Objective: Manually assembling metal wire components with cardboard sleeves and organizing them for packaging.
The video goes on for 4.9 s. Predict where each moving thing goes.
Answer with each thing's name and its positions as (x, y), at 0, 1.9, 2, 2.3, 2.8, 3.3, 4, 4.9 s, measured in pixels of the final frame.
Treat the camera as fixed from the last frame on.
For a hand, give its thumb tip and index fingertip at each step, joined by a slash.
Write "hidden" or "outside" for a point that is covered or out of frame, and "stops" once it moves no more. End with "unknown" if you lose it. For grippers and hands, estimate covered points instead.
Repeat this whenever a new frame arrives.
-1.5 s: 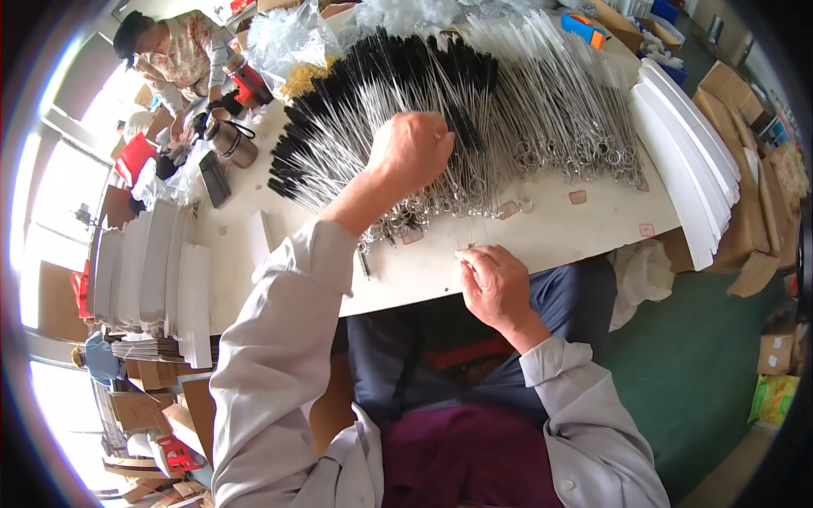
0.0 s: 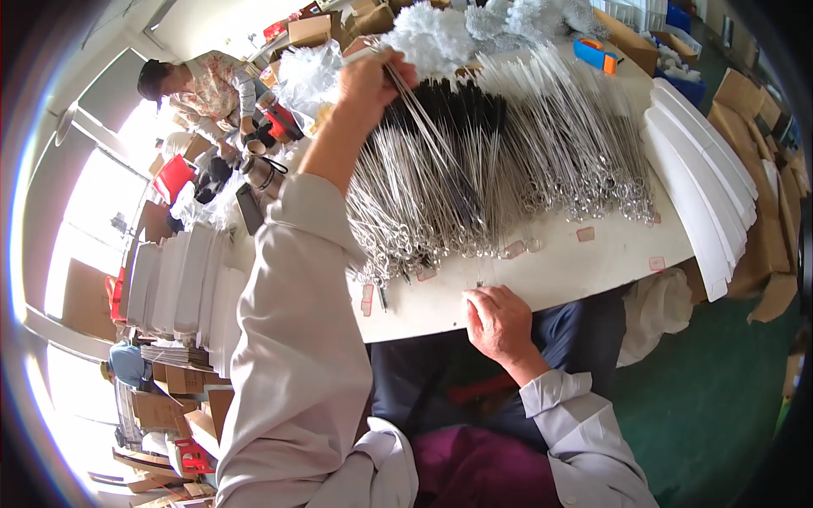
pair of black-bristled wire brushes: (434, 146) (582, 230) (583, 231) (579, 232) (579, 231) (578, 229) (577, 230) (592, 190)
left hand: (387, 51)/(398, 55) (494, 196)/(480, 187) (492, 195)/(478, 185) (485, 190)/(474, 169) (471, 185)/(465, 179) (502, 168)/(498, 168) (535, 176)/(536, 174) (535, 110)/(531, 108)
right hand: (470, 301)/(469, 292) (574, 247)/(554, 252) (574, 247)/(554, 252) (573, 249)/(552, 254) (571, 249)/(552, 254) (569, 251)/(550, 256) (569, 251)/(549, 258) (581, 201)/(562, 209)

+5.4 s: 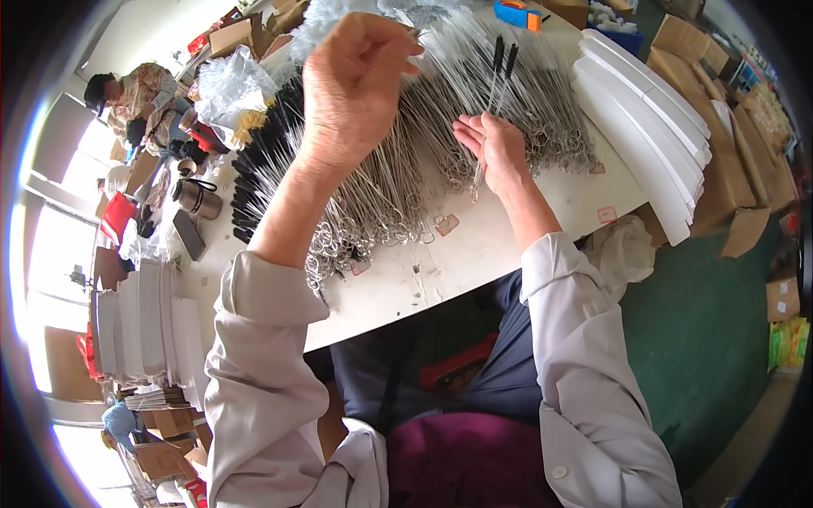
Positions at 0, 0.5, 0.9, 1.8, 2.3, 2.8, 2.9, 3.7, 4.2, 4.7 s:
pair of black-bristled wire brushes: (489, 114) (496, 110) (431, 173) (350, 287) (378, 302) (379, 306) (383, 307) (358, 330) (355, 359) (361, 370)
pair of white-bristled wire brushes: (429, 79) (350, 133) (351, 228) (340, 316) (364, 314) (385, 312) (389, 314) (367, 335) (364, 364) (370, 373)
long white cardboard box: (242, 354) (242, 354) (242, 354) (242, 354) (242, 354) (242, 354) (242, 354) (250, 328) (242, 344) (238, 341)
left hand: (400, 42)/(404, 40) (217, 51)/(252, 37) (244, 113)/(272, 124) (222, 221)/(241, 223) (277, 252)/(278, 254) (301, 297)/(297, 296) (314, 309)/(310, 304) (262, 324)/(247, 337) (233, 322)/(254, 307) (245, 318)/(251, 302)
right hand: (484, 111)/(468, 117) (488, 112)/(470, 123) (433, 181)/(418, 209) (364, 302)/(350, 327) (400, 323)/(395, 338) (402, 329)/(396, 327) (404, 330)/(396, 329) (386, 350)/(382, 345) (388, 374)/(382, 373) (390, 383)/(391, 380)

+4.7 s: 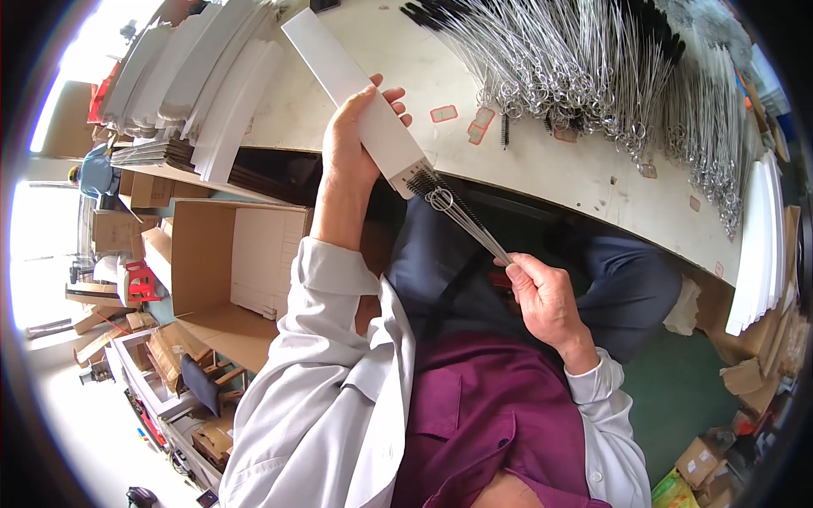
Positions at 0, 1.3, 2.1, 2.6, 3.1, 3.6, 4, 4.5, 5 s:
pair of white-bristled wire brushes: (486, 241) hidden (533, 244) hidden hidden hidden hidden (532, 257) (534, 260)
long white cardboard box: (360, 104) (421, 166) (460, 257) (475, 260) (468, 267) (468, 275) stops
left hand: (370, 89)/(380, 80) (436, 157)/(464, 163) (477, 268)/(482, 225) (489, 270)/(487, 229) (501, 279)/(499, 230) (500, 284)/(505, 233) (494, 291)/(513, 242) stops
right hand: (509, 266)/(501, 263) (502, 209)/(501, 199) (540, 230)/(546, 213) (508, 258)/(527, 220) (520, 257)/(520, 233) (520, 263)/(520, 249) (529, 257)/(526, 256) (547, 251)/(555, 249) (553, 245)/(553, 248)

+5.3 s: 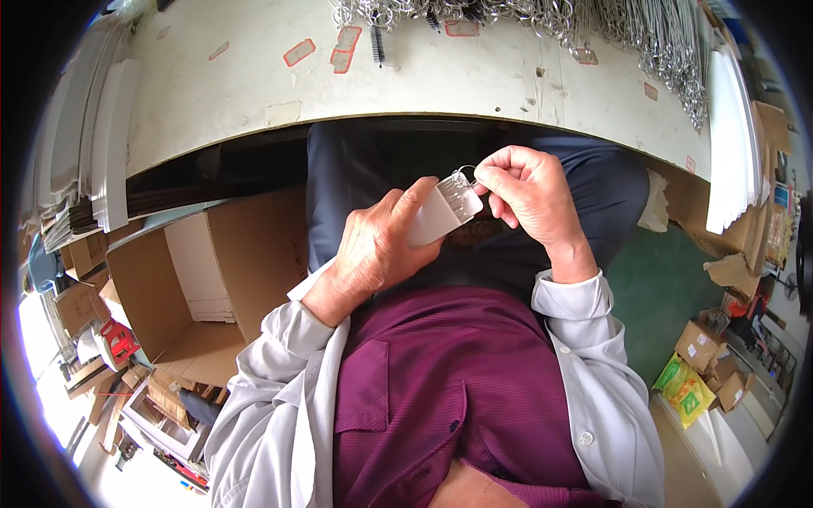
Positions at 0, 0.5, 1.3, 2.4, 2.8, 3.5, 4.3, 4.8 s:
left hand: (431, 236)/(432, 179) (433, 238)/(433, 184) (462, 227)/(458, 177) (459, 167)/(456, 176) (458, 170)/(457, 183) (438, 233)/(424, 188) (434, 229)/(428, 185) (446, 217)/(432, 162)
right hand: (481, 168)/(479, 178) (475, 178)/(473, 174) (479, 171)/(476, 179) (473, 165)/(469, 167) (465, 184)/(465, 185) (475, 185)/(483, 180) (457, 193)/(461, 181) (474, 201)/(465, 176)

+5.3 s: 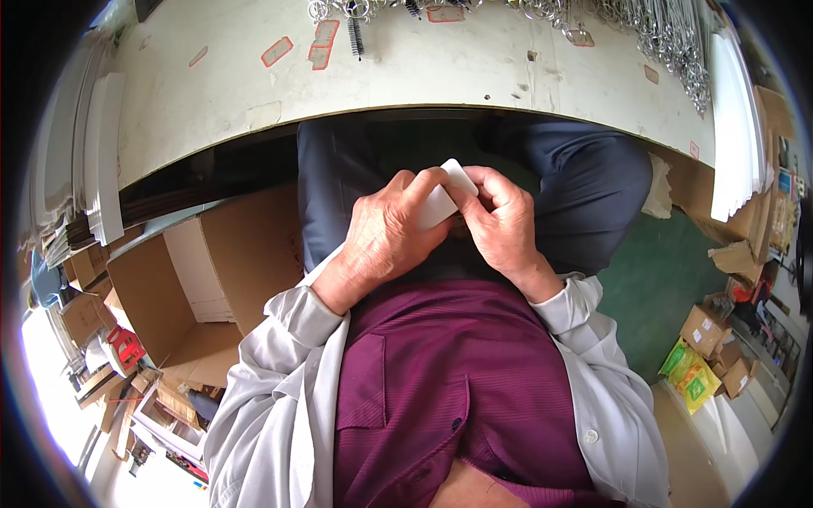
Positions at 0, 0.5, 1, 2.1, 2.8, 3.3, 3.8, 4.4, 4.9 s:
long white cardboard box: (387, 229) (383, 226) (385, 226) (372, 219) (114, 153) stops
pile of white-bristled wire brushes: (664, 32) (664, 32) (664, 32) (664, 32) (664, 32) (664, 32) (664, 32) outside (682, 3)
left hand: (443, 218)/(437, 169) (444, 209)/(423, 165) (446, 213)/(430, 169) (422, 212)/(403, 173) (136, 149)/(130, 153) (149, 104)/(132, 93) (297, 50)/(287, 29) (479, 26)/outside (614, 2)/outside
right hand: (452, 187)/(451, 177) (438, 187)/(439, 178) (451, 178)/(452, 185) (445, 178)/(440, 143) (458, 81)/(456, 73) (447, 89)/(452, 85) (683, 57)/(688, 58) (685, 38)/(699, 68) (681, 36)/(693, 52)

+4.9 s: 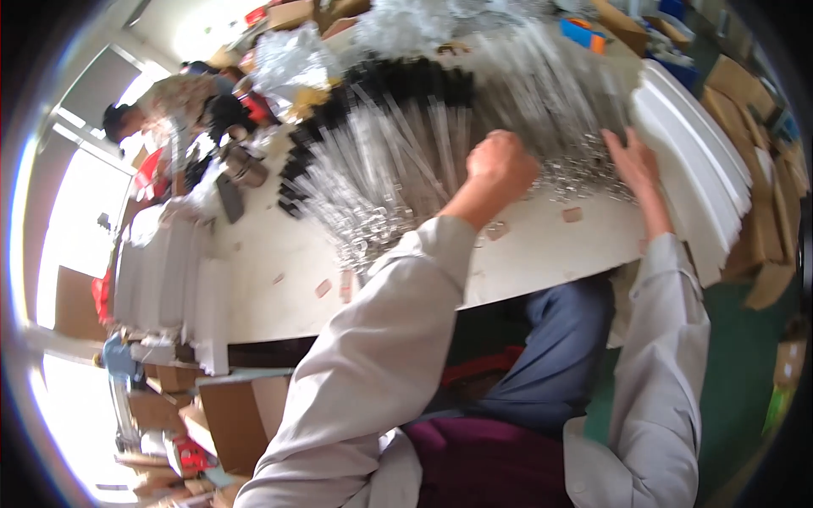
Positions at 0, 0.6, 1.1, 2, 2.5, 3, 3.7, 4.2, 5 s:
pile of white-bristled wire brushes: (556, 117) (547, 108) (545, 118) (556, 122) (555, 127) (546, 133) (559, 141) (563, 146) (563, 146)
left hand: (524, 159)/(500, 157) (523, 148)/(478, 120) (526, 162)/(484, 127) (526, 183)/(490, 143) (545, 235)/(527, 200) (539, 252)/(522, 208) (523, 254)/(512, 210) stops
right hand: (599, 130)/(625, 127) (598, 126)/(617, 115) (604, 141)/(618, 129) (615, 155)/(629, 141) (625, 161)/(641, 148) (633, 171)/(644, 162) (626, 173)/(640, 169) (679, 262)/(699, 240) (696, 285)/(707, 265)

